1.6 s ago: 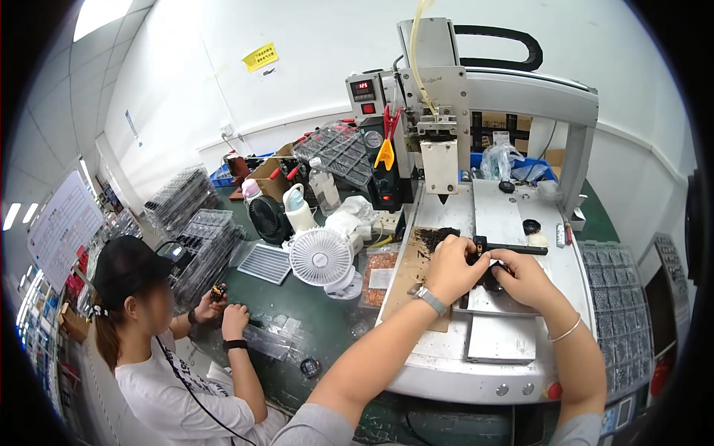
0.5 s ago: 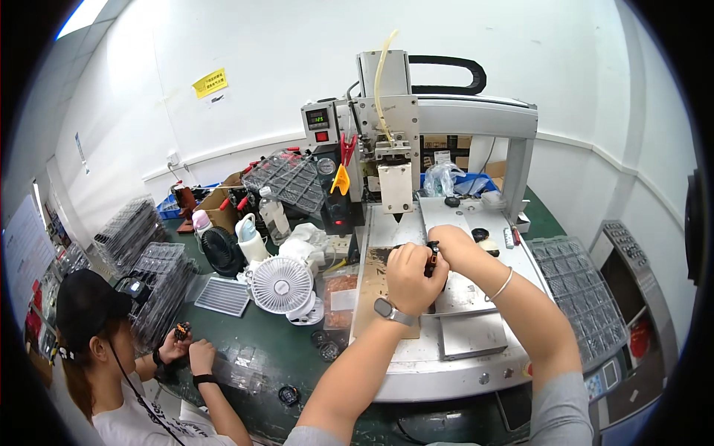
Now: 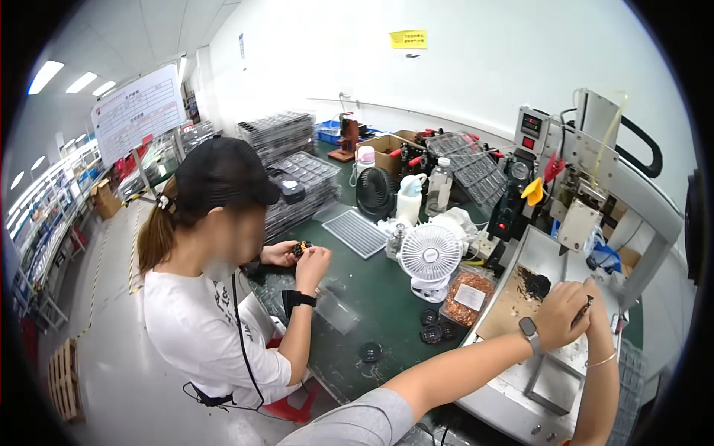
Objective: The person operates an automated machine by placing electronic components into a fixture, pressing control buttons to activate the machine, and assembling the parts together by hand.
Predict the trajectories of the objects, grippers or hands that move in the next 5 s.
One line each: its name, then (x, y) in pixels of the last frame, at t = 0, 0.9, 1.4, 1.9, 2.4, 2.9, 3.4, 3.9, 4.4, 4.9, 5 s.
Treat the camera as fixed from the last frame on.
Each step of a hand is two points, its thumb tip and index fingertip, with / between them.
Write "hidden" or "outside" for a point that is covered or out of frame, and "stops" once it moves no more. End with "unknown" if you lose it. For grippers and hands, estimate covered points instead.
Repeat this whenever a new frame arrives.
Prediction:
round black component: (581, 312) hidden hidden (369, 350) stops
glue-stained cardboard sheet: (514, 304) (514, 304) (514, 304) (514, 304) (516, 317) (522, 310) (525, 308) stops
left hand: (588, 310)/(582, 304) (411, 353)/(401, 332) (393, 369)/(379, 332) (575, 284)/(566, 248) (531, 314)/(527, 268) (543, 297)/(524, 262) (546, 294)/(527, 262) stops
right hand: (571, 298)/(573, 290) outside outside/(527, 435) (500, 442)/(531, 429) (498, 442)/(531, 432) unknown

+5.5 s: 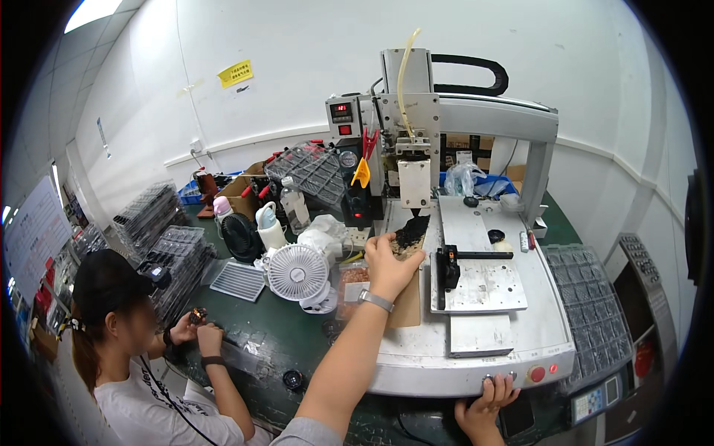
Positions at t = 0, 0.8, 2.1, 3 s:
glue-stained cardboard sheet: (406, 275) (404, 277) (400, 293) (393, 296)
clear plastic tray: (586, 309) (586, 309) (588, 312) (542, 320)
left hand: (421, 253)/(392, 236) (420, 253)/(391, 237) (421, 269)/(399, 244) (513, 370)/(476, 306)

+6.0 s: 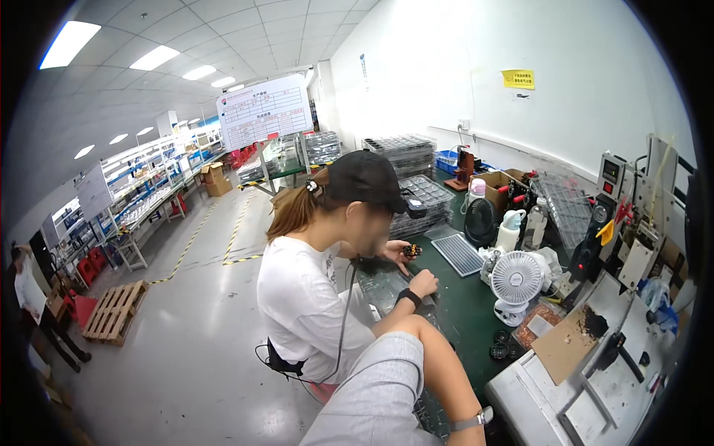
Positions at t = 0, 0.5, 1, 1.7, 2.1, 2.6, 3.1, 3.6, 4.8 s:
round black component: (610, 351) (610, 351) (610, 351) (610, 351) (615, 351) (613, 344) (619, 349) (623, 355) (441, 340)
left hand: outside outside outside (593, 438)/(602, 432) (614, 365)/(617, 347) (617, 351)/(610, 349) (619, 354)/(611, 354) (622, 364)/(618, 360) (442, 344)/(438, 342)

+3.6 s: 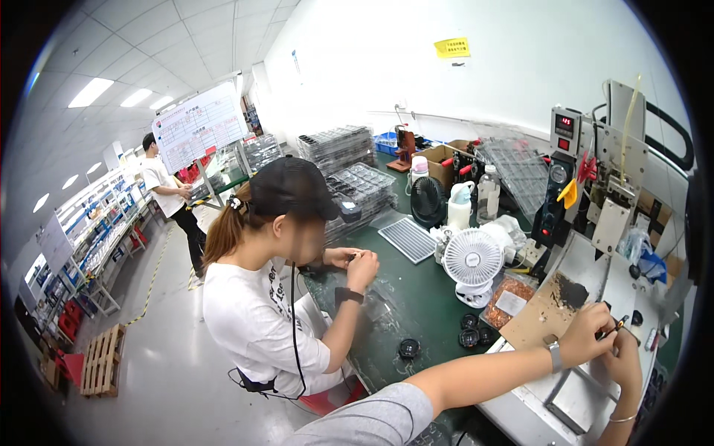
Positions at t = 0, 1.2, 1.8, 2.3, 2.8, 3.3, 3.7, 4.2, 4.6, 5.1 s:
round black component: (609, 329) (395, 338) (407, 348) stops
left hand: (610, 333)/(604, 330) (399, 341)/(394, 339) (413, 360)/(408, 333) (401, 358)/(411, 329) (405, 357)/(415, 327) (437, 394)/(440, 360) (441, 391)/(445, 358) (431, 387)/(432, 360) (438, 384)/(440, 358) (434, 379)/(435, 357)
right hand: (604, 345)/(606, 337) (600, 346)/(605, 314) (600, 352)/(605, 319) (599, 351)/(605, 320) (598, 350)/(603, 318) outside/(585, 441) outside outside (496, 432)/(489, 424) (547, 412)/(540, 403)

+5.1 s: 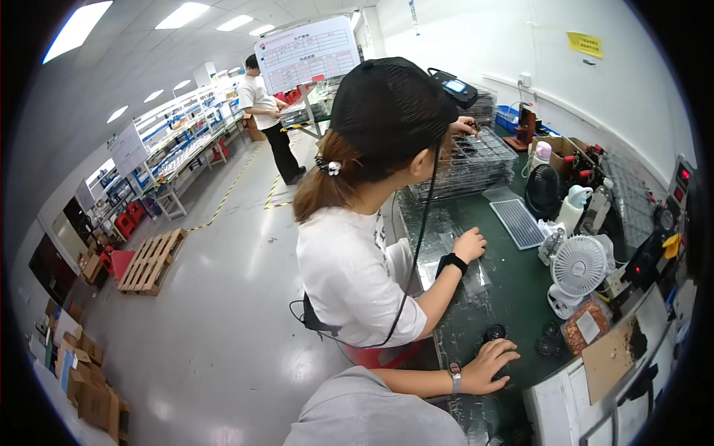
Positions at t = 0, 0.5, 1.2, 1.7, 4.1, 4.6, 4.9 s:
left hand: (505, 376)/(517, 354) (524, 373)/(543, 346) (566, 401)/(597, 373) (566, 405)/(592, 379) (575, 417)/(597, 394) stops

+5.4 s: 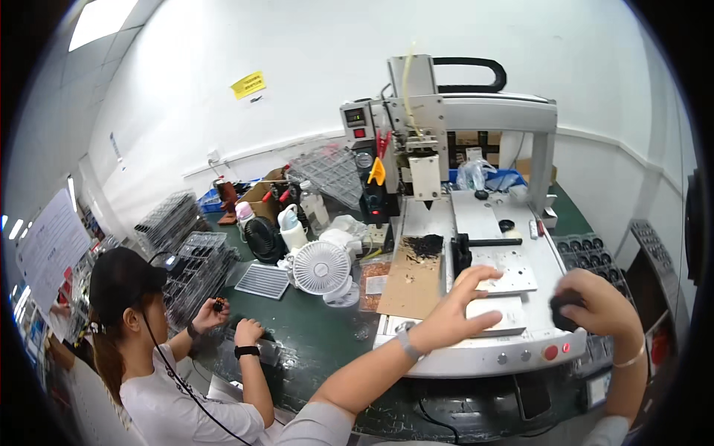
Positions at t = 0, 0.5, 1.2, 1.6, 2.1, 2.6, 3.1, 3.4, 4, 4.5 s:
stack of round black components: (567, 309) (483, 281) stops
left hand: (496, 317)/(499, 276) (469, 249)/(492, 250) (477, 259)/(492, 259) (484, 264)/(493, 262) (470, 255)/(494, 260) (471, 256)/(490, 260) (465, 252)/(489, 258) (473, 255)/(494, 260) (498, 286)/(496, 259) (503, 293)/(493, 254)
right hand: (567, 317)/(562, 297) (484, 289)/(477, 249) (482, 298)/(478, 253) (481, 304)/(474, 260) (482, 299)/(478, 251) (479, 300)/(478, 249) (480, 300)/(477, 257) (483, 299)/(480, 259) (480, 303)/(477, 263) (482, 304)/(476, 275)

